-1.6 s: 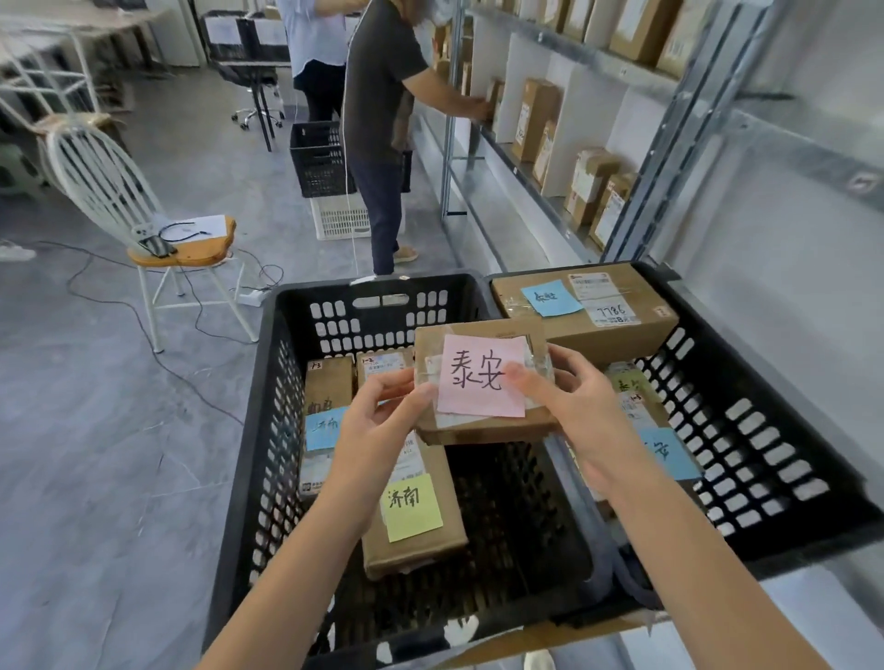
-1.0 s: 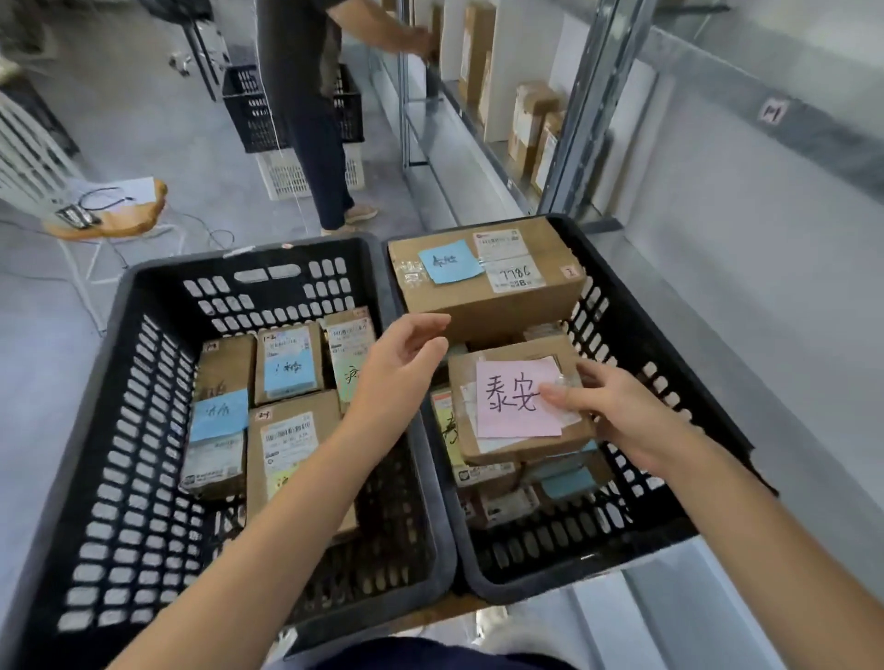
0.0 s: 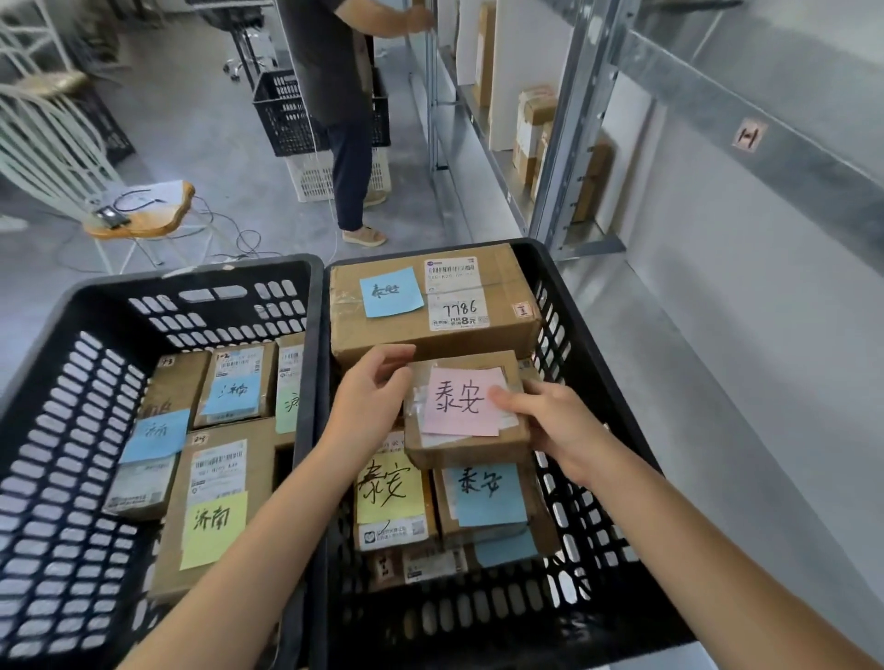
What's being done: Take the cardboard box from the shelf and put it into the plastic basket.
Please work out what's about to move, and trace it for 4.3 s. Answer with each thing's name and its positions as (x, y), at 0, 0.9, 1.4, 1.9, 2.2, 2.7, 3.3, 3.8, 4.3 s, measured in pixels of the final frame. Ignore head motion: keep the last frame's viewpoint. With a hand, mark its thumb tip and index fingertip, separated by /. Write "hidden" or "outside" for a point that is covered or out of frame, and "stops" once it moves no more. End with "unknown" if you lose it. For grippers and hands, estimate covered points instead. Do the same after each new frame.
small cardboard box with pink note: (466, 409) (398, 428) stops
left hand: (405, 365)/(414, 343) (367, 365)/(376, 329) (404, 362)/(415, 299) outside unknown
right hand: (489, 391)/(485, 386) (456, 375)/(461, 353) (460, 364)/(479, 308) outside unknown

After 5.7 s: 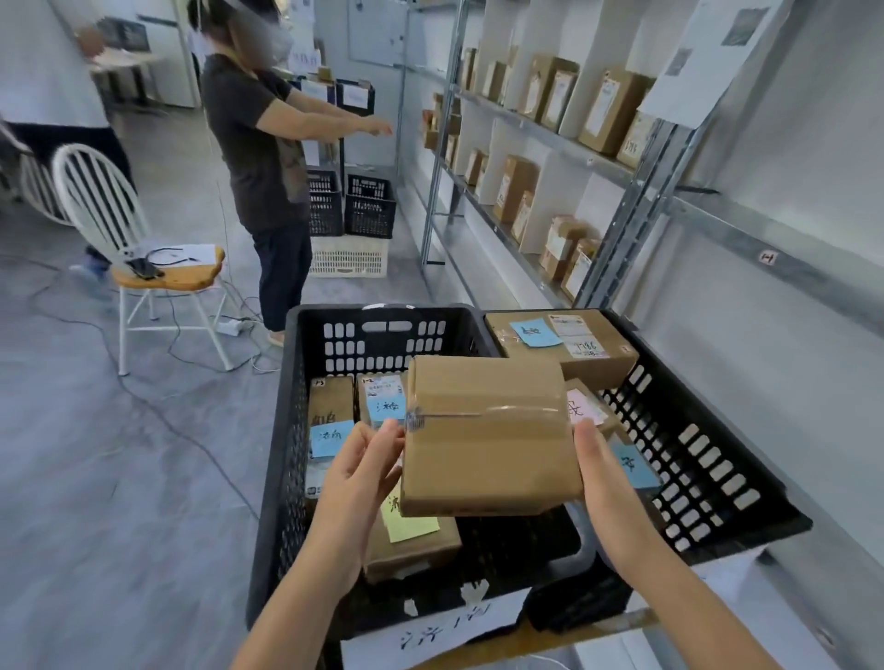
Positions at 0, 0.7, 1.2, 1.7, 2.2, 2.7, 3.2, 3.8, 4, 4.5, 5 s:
large printed cardboard box with green note: (490, 434) (432, 430) (410, 442) (386, 523) (374, 541) (379, 547) stops
left hand: (396, 427)/(402, 452) (352, 420)/(360, 438) (339, 428)/(325, 459) (343, 480)/(327, 444) (334, 537)/(323, 478) (370, 433)/(365, 399) (627, 398)/(637, 337) outside outside outside outside
right hand: (580, 427)/(550, 405) (467, 501)/(493, 416) (463, 426)/(469, 393) (424, 504)/(432, 464) (393, 540)/(395, 489) (447, 455)/(448, 419) (697, 403)/(712, 351) outside outside unknown

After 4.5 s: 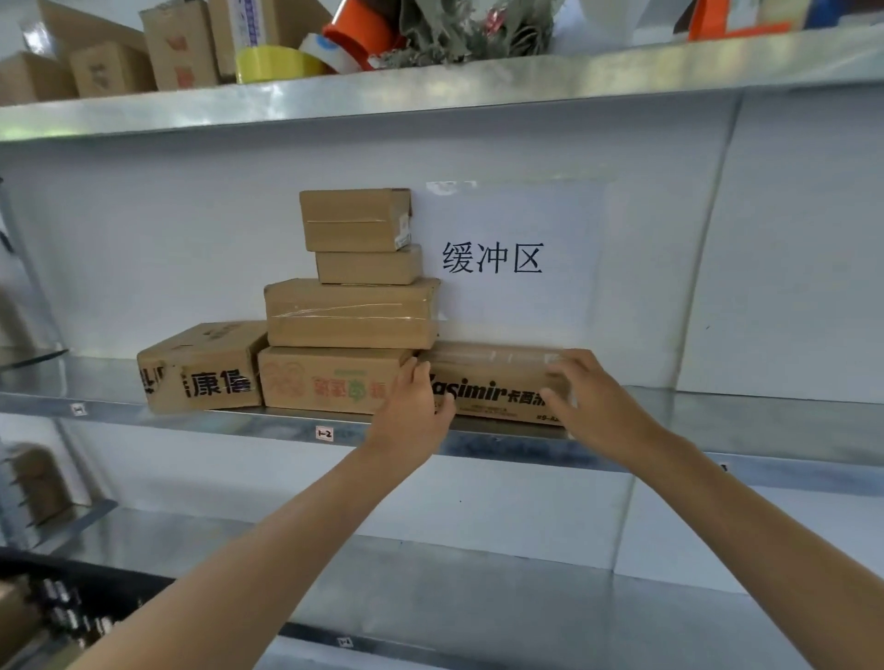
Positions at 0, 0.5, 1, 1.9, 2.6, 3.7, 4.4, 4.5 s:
flat Kasimir cardboard box with blue note: (497, 385) (518, 389) (548, 380) (361, 504) (139, 662) outside outside outside
left hand: (448, 389)/(426, 363) (448, 363)/(439, 383) (481, 368)/(470, 376) (239, 529)/(251, 514) outside outside outside unknown
right hand: (543, 390)/(546, 370) (583, 366)/(588, 355) (613, 370)/(610, 380) (448, 498)/(444, 466) (236, 626)/(250, 589) (226, 628)/(235, 624) outside outside

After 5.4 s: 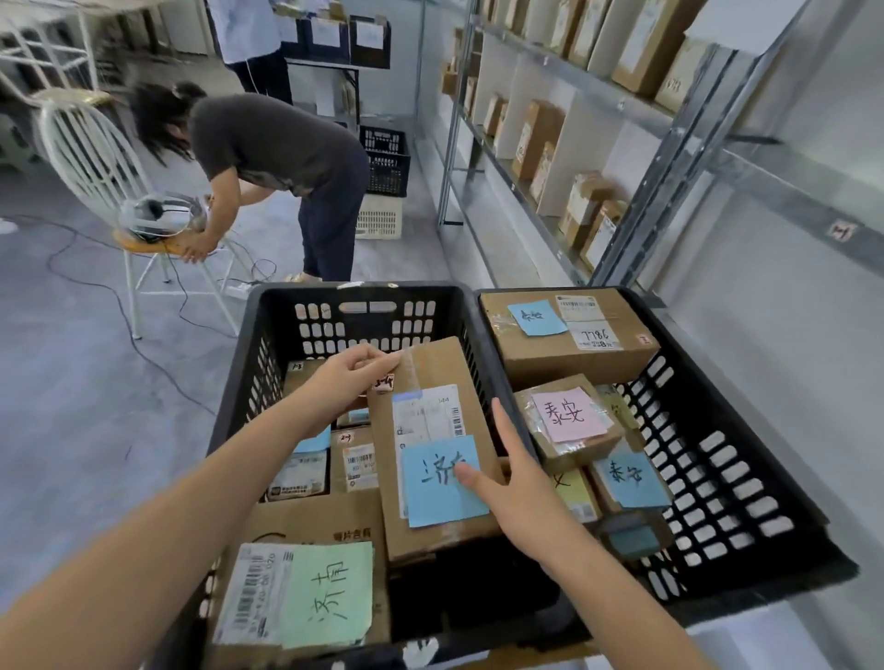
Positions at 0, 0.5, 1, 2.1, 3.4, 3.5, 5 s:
flat Kasimir cardboard box with blue note: (432, 446) (438, 527) (438, 534) hidden hidden hidden (454, 526)
left hand: (399, 358)/(396, 372) (419, 442)/(396, 451) (421, 427)/(414, 436) outside unknown
right hand: (454, 462)/(495, 396) (454, 517)/(467, 450) (445, 496)/(452, 442) outside unknown

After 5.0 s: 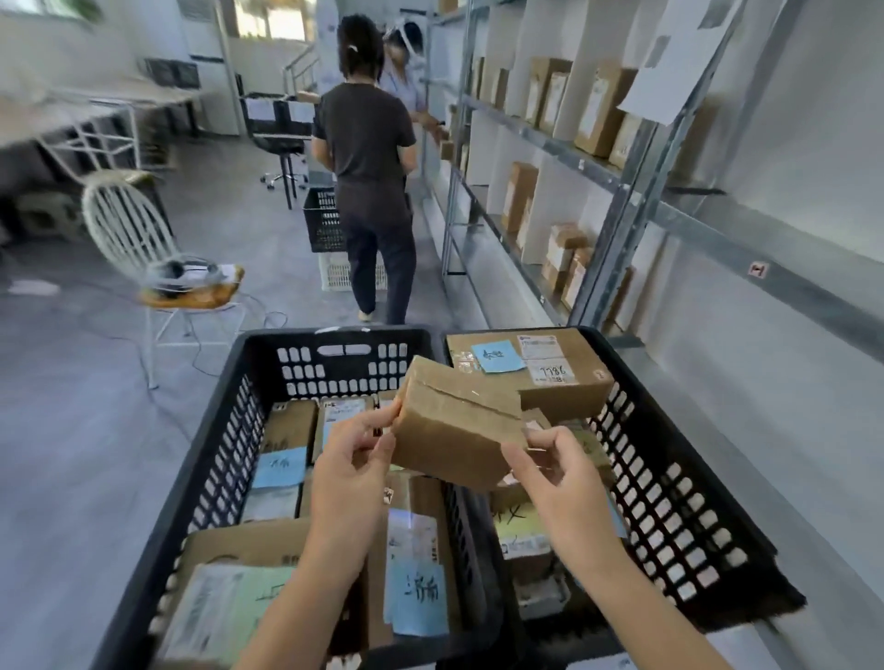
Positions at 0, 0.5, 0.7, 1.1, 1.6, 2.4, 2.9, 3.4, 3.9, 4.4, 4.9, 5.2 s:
small cardboard box with yellow note: (459, 421) (368, 421) (348, 411) (288, 398) (353, 386) (645, 427) (590, 442) (584, 436) (627, 456) stops
left hand: (391, 434)/(405, 412) (296, 435)/(305, 455) (275, 420)/(287, 443) (243, 393)/(249, 399) (307, 367)/(316, 371) (541, 405)/(560, 387) (562, 462)/(547, 413) (554, 448)/(555, 403) (662, 400)/(671, 354) outside unknown
right hand: (506, 445)/(514, 449) (419, 439)/(431, 419) (400, 444)/(407, 411) (329, 432)/(345, 419) (391, 392)/(389, 404) (675, 446)/(659, 457) (611, 457)/(603, 464) (614, 441)/(620, 434) (709, 432)/(726, 397) outside unknown

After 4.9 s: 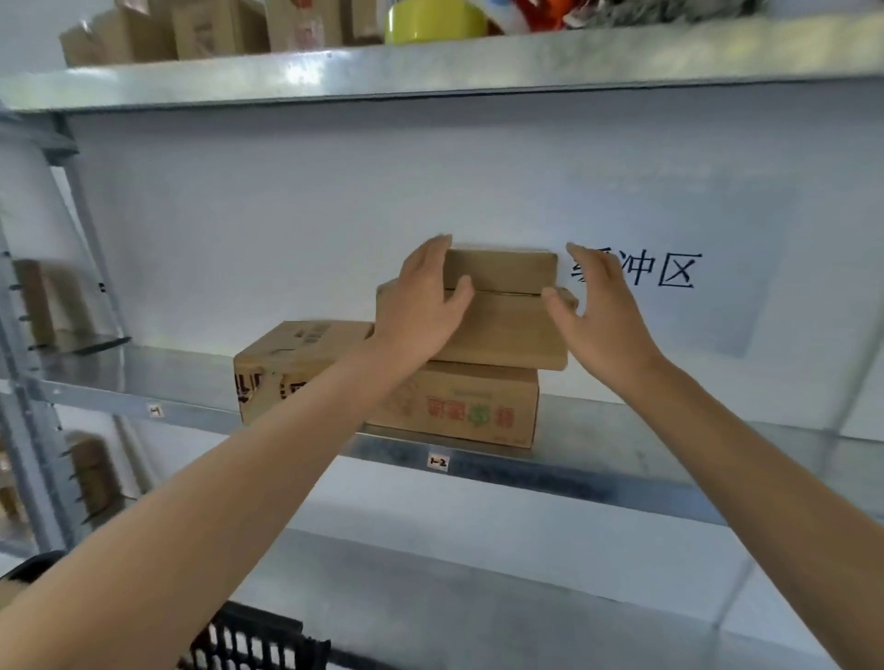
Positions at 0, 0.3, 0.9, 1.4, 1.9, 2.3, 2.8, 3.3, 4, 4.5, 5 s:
small flat cardboard box with green note: (500, 271) (500, 269) (409, 257) (153, 526) outside outside outside outside outside outside outside
left hand: (464, 276)/(445, 236) (466, 253)/(447, 270) (319, 229)/(334, 254) (37, 564)/(37, 537) outside outside outside outside outside outside (181, 509)/(152, 454)
right hand: (546, 287)/(567, 245) (532, 258)/(532, 277) (479, 258)/(479, 228) (227, 490)/(225, 456) outside outside outside outside outside outside (205, 488)/(201, 442)

